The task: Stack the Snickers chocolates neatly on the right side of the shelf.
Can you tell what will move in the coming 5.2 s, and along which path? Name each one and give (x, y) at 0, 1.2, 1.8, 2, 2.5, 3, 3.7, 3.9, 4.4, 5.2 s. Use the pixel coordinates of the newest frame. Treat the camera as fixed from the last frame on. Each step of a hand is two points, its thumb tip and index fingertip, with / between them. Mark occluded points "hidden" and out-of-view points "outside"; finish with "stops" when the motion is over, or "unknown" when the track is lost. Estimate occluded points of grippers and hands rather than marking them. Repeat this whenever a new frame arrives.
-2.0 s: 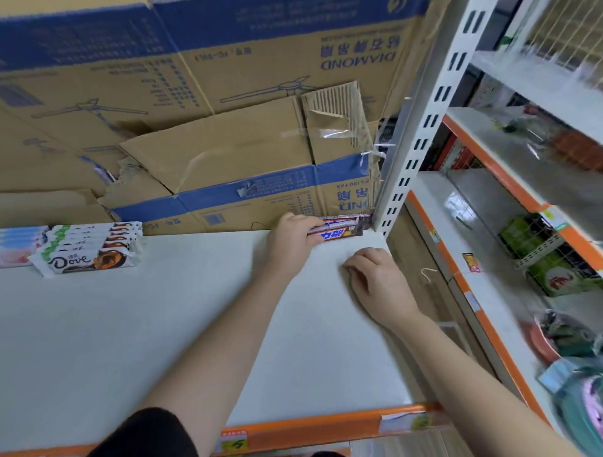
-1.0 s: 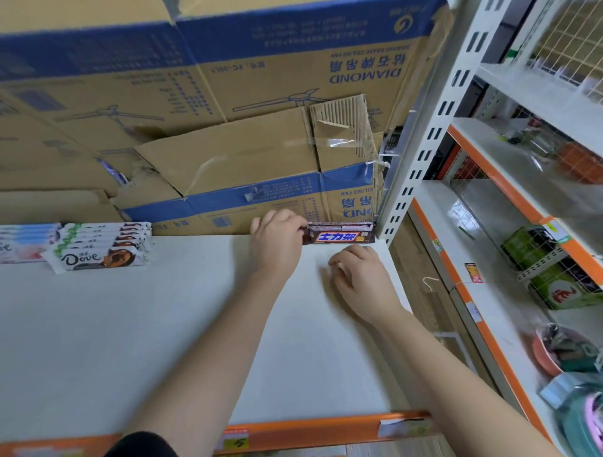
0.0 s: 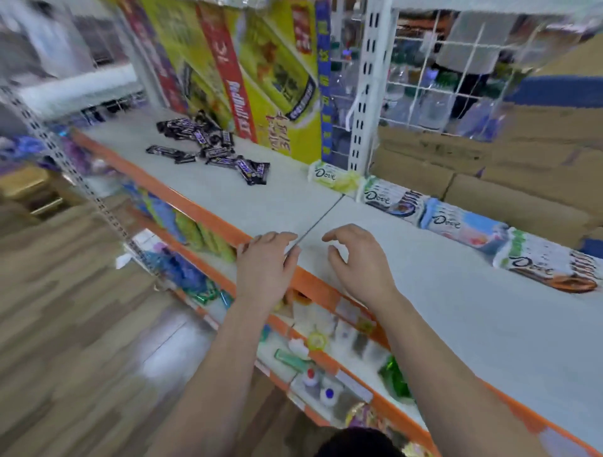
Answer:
brown Snickers bar: hidden (183, 131) (191, 119) (200, 117) (236, 144) (296, 226) (513, 330) (579, 345) outside outside
brown Snickers bar: hidden (181, 121) (181, 121) (189, 123) (200, 121) (271, 191) (448, 264) (505, 282) (584, 307) outside
left hand: (294, 247)/(294, 237) (138, 135)/(146, 137) (172, 124)/(179, 120) (183, 129)/(187, 119) (193, 124)/(199, 116) (258, 183)/(264, 182) (436, 244)/(440, 245) (491, 264)/(493, 264) (556, 291)/(560, 286) outside
right hand: (333, 249)/(324, 241) (186, 138)/(192, 132) (184, 125)/(196, 115) (193, 122)/(204, 112) (233, 147)/(241, 139) (293, 231)/(301, 227) (532, 341)/(528, 335) outside/(599, 354) outside outside

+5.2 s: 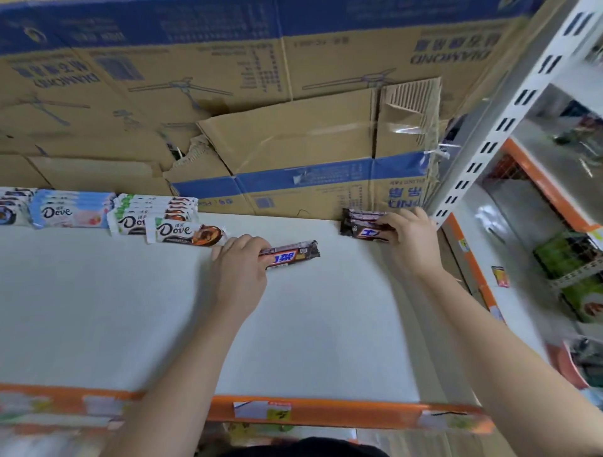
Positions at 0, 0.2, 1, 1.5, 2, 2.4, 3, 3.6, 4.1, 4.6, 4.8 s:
brown Snickers bar: (371, 232) (372, 231) (387, 228) stops
brown Snickers bar: (288, 255) (301, 256) (391, 238) (385, 236) stops
white and brown Dove bar: (186, 233) (186, 233) (186, 233) (186, 233) (202, 233) (162, 231) (145, 228) stops
left hand: (265, 254)/(268, 249) (281, 255)/(283, 251) (383, 237)/(376, 230) (314, 225)/(310, 218) (135, 238)/(136, 224) (92, 239)/(96, 218) outside outside outside outside outside
right hand: (387, 231)/(381, 225) (391, 233)/(395, 222) (400, 278)/(392, 274) (346, 263)/(339, 260) (204, 240)/(210, 225) (169, 233)/(170, 224) (31, 246)/(28, 245) outside outside outside outside

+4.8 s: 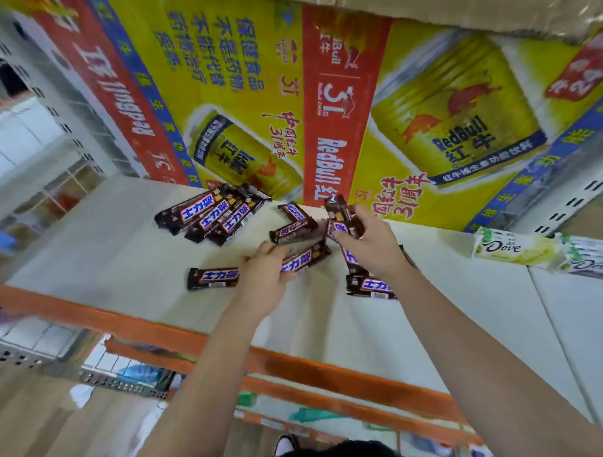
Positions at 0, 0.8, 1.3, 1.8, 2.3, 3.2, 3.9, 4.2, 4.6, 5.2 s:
brown Snickers bar: (345, 236) (559, 334) outside outside outside outside outside outside outside hidden
brown Snickers bar: (301, 259) (531, 300) outside outside outside outside outside outside outside outside
left hand: (294, 267)/(291, 245) (522, 305)/(519, 299) outside outside outside outside outside outside outside outside
right hand: (334, 231)/(339, 217) (601, 359)/(591, 340) outside outside outside outside outside outside outside outside

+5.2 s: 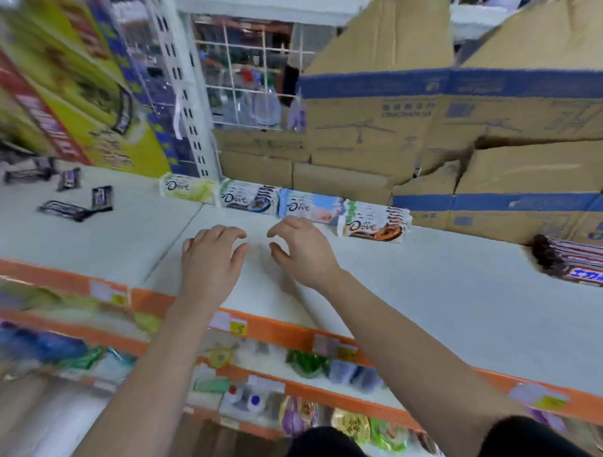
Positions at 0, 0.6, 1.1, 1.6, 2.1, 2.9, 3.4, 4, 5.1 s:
brown Snickers bar: hidden outside outside outside outside (176, 247) (296, 263) (453, 277) (579, 277)
brown Snickers bar: hidden outside outside outside outside (124, 219) (258, 236) (401, 254) (541, 281)
left hand: (240, 245)/(240, 237) (36, 207)/(38, 203) outside outside outside (113, 214)/(115, 210) (249, 231)/(254, 228) (387, 249)/(392, 245) (517, 282)/(522, 278)
right hand: (274, 246)/(272, 235) (82, 192)/(84, 187) outside outside (3, 173)/outside (180, 252)/(185, 244) (307, 268)/(305, 263) (471, 283)/(467, 279) (592, 282)/(595, 269)

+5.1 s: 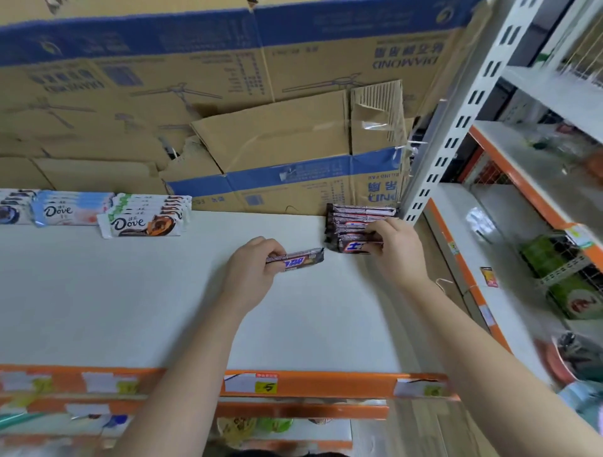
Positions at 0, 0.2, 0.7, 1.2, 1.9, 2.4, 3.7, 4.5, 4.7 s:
brown Snickers bar: (361, 245) (372, 247) (377, 243) (377, 243) hidden hidden hidden hidden hidden
brown Snickers bar: (296, 259) (326, 259) (375, 251) stops
left hand: (279, 263)/(284, 258) (310, 261)/(314, 255) (364, 254)/(366, 246) (341, 234)/(338, 235) outside outside outside outside outside
right hand: (370, 248)/(370, 235) (380, 262)/(378, 255) (388, 294)/(382, 287) (372, 283)/(371, 278) (39, 300)/(39, 288) outside outside outside outside

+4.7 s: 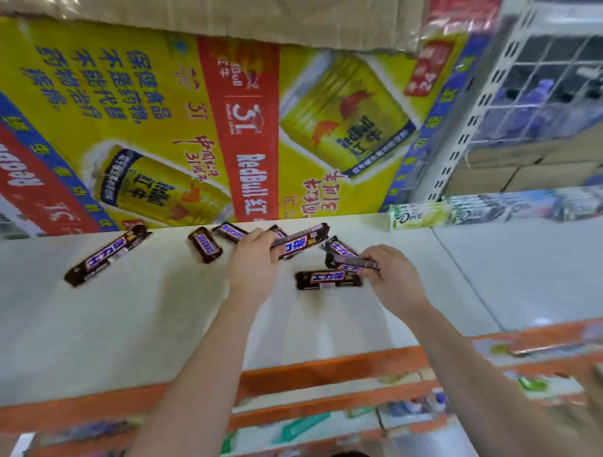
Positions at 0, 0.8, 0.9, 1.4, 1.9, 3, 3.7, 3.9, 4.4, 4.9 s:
brown Snickers bar: (353, 263) (597, 269) outside outside outside outside outside outside outside hidden
brown Snickers bar: (301, 241) (557, 245) (578, 237) outside outside outside outside outside outside hidden
left hand: (279, 245)/(277, 241) (531, 242)/(527, 239) (552, 235)/(547, 233) outside outside outside outside outside outside (573, 304)/(553, 297)
right hand: (362, 271)/(361, 261) outside outside outside outside outside outside outside outside (585, 291)/(561, 289)

